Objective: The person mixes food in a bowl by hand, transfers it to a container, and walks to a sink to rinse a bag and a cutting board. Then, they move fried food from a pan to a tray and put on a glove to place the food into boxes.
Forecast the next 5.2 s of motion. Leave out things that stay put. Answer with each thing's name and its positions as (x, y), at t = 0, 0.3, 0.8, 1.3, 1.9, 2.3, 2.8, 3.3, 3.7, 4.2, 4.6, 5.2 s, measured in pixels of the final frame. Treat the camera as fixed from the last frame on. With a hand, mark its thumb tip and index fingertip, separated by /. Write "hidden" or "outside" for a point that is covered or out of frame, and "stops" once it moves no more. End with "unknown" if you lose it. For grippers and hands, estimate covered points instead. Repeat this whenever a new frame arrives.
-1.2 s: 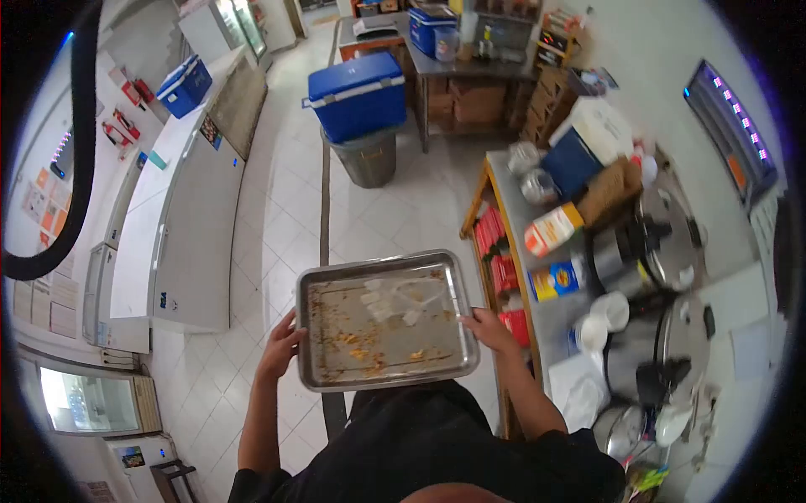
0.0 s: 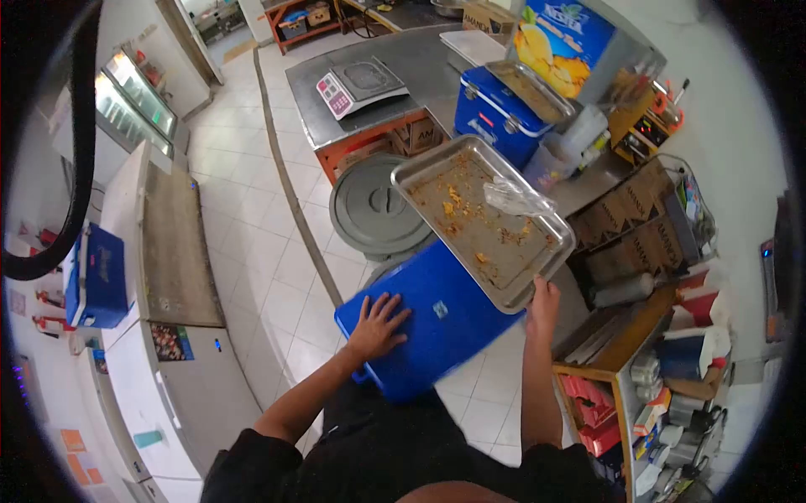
metal tray with crumbs: (482, 223) (415, 138) (371, 92) (365, 81) (365, 81) hidden hidden hidden hidden hidden hidden hidden
clear plastic glove: (516, 197) (516, 197) (516, 197) (381, 76) (337, 307) (411, 480) outside outside outside outside hidden outside
left hand: (405, 336)/(407, 310) (385, 330)/(396, 312) (268, 171)/(272, 171) (391, 83)/(391, 78) (328, 279)/(354, 275) (428, 493)/(423, 496) outside outside unknown
right hand: (538, 274)/(529, 277) (440, 159)/(437, 167) (377, 101)/(376, 109) (300, 238)/(304, 236) (319, 299)/(343, 303) outside outside outside unknown

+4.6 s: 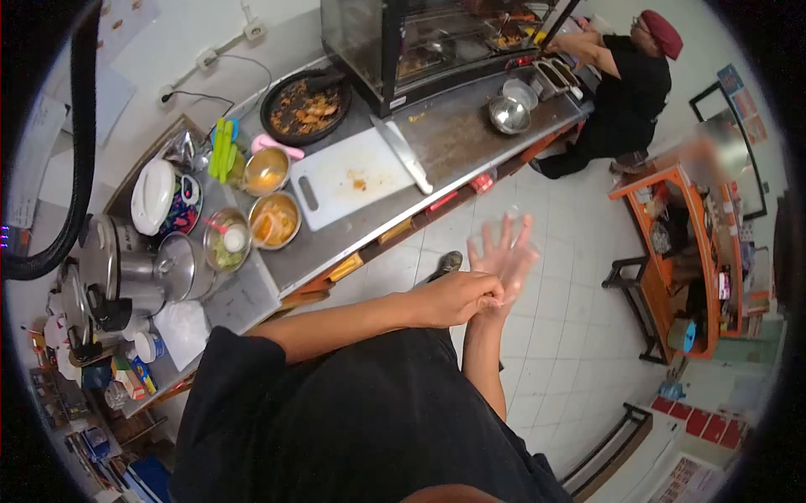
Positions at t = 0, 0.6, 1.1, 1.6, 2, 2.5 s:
clear plastic glove: (502, 255) (511, 54) (460, 53) (426, 60) (472, 45) (511, 28)
sliding glass door of food warmer: (443, 45) (443, 45) (443, 45) (431, 43) (469, 35) (508, 26)
left hand: (495, 308)/(496, 301) (513, 80)/(510, 78) (500, 79)/(498, 75) (457, 101)/(456, 105) (470, 104)/(467, 109) (481, 100)/(478, 103)
right hand: (541, 258)/(520, 221) (534, 50)/(499, 47) (461, 31)/(437, 40) (421, 35)/(422, 35) (467, 24)/(466, 25) (504, 21)/(501, 19)

